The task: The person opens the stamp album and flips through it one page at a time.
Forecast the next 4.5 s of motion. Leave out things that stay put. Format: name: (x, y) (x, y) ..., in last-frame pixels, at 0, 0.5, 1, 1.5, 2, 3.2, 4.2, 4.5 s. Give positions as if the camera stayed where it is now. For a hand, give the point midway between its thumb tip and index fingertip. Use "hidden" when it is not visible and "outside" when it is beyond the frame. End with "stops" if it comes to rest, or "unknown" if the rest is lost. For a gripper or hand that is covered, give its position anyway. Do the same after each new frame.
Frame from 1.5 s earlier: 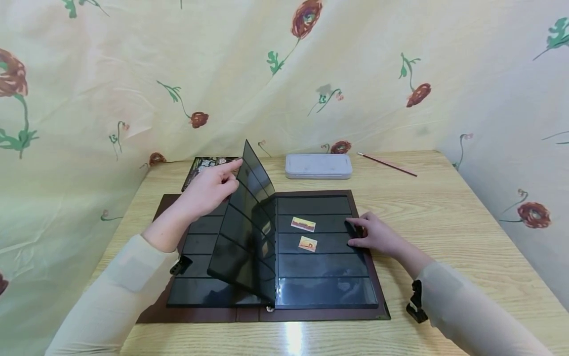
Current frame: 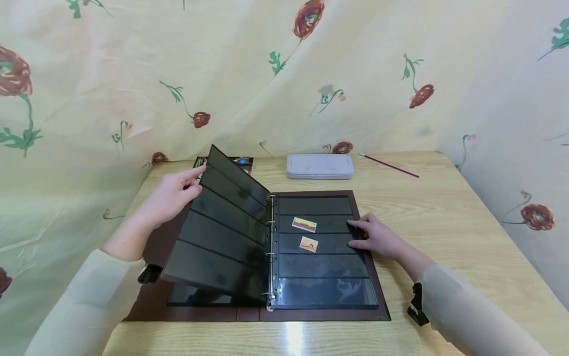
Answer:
black album page: (221, 229) (218, 234) (217, 240) (221, 245) (226, 248) stops
left hand: (213, 174) (198, 190) (194, 204) (197, 218) (202, 229) (205, 223) (214, 212) (216, 209)

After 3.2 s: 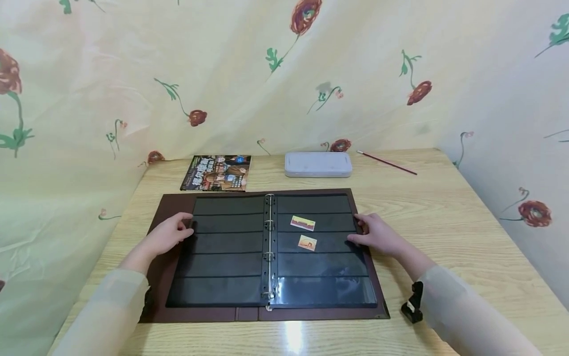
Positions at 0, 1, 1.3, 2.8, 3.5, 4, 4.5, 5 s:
black album page with two yellow-red stamps: (320, 247) (320, 246) (320, 245) (322, 238) (320, 233) (311, 229) (300, 226) (290, 226)
left hand: (202, 222) (211, 211) (213, 209) (219, 196) (230, 185) (250, 177) (269, 168) (282, 158)
right hand: (361, 225) (362, 223) (363, 223) (357, 201) (351, 191) (336, 182) (317, 175) (300, 174)

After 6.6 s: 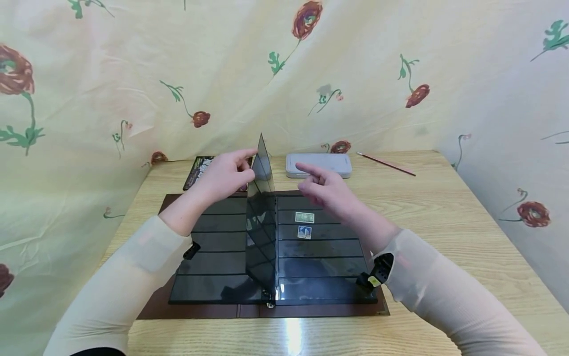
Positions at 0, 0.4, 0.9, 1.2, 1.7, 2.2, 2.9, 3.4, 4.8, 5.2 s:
black album page with two yellow-red stamps: (261, 220) (259, 220) (259, 220) (258, 220) (260, 220) (256, 219) (236, 223) (225, 230) (221, 243) (224, 246)
left hand: (264, 160) (257, 163) (259, 165) (259, 164) (262, 164) (259, 159) (234, 164) (217, 175) (199, 211) (202, 221)
right hand: (305, 174) (321, 180) (343, 198) (346, 213) (350, 226) stops

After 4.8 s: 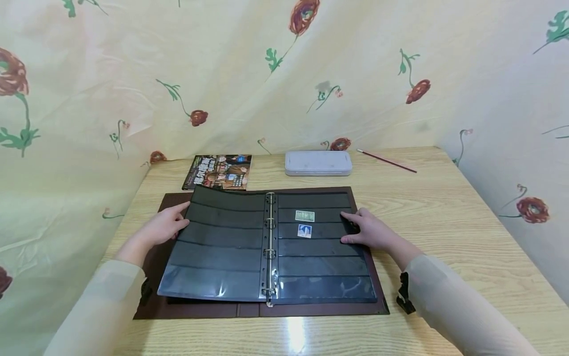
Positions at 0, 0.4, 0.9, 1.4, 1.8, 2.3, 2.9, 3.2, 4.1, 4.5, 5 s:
black album page with green and blue stamps: (321, 244) (321, 244) (321, 244) (321, 244) (321, 244) (320, 244) (320, 244) (322, 243) (320, 234) (313, 227) (299, 224)
left hand: (198, 211) (201, 220) (202, 224) (202, 225) (203, 225) (203, 226) (203, 225) (203, 226) (217, 202) (237, 185) (259, 169)
right hand: (351, 227) (351, 227) (352, 226) (357, 224) (356, 221) (356, 216) (358, 216) (359, 215) (350, 190) (338, 178) (317, 169)

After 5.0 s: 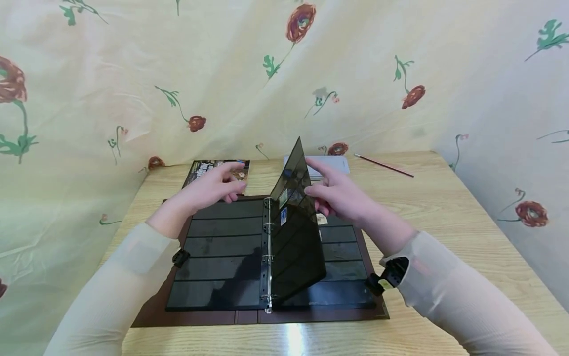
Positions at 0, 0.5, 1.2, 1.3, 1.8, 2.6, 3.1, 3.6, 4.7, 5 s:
black album page with green and blue stamps: (296, 227) (280, 230) (265, 227) (264, 227) (256, 227) (236, 230) (225, 232) (218, 238) (218, 250) (221, 253)
left hand: (256, 172) (270, 160) (272, 160) (272, 160) (266, 161) (242, 164) (227, 169) (211, 178) (194, 216) (197, 221)
right hand: (313, 172) (286, 168) (267, 171) (267, 171) (283, 173) (330, 198) (347, 223) (349, 230) (357, 229) (357, 226)

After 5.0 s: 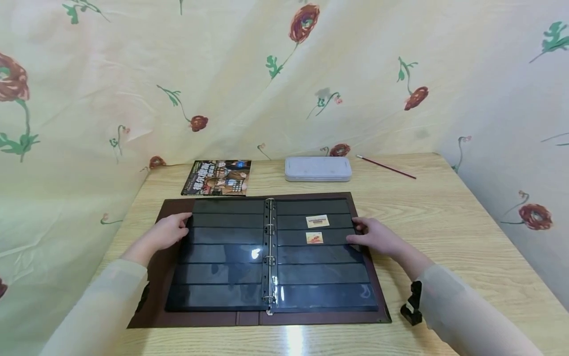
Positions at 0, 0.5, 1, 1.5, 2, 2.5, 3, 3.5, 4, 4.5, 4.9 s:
black album page with cream and orange stamps: (321, 252) (322, 250) (324, 247) (322, 240) (310, 235) (300, 231) (287, 230) (276, 228) (269, 227) (267, 227) (260, 227)
left hand: (198, 221) (202, 226) (203, 227) (203, 227) (211, 213) (236, 186) (257, 170) (264, 163) (269, 158) (273, 165) (265, 167)
right hand: (359, 227) (362, 224) (360, 212) (354, 199) (336, 187) (317, 179) (297, 174) (280, 172) (273, 170) (268, 176) (292, 176)

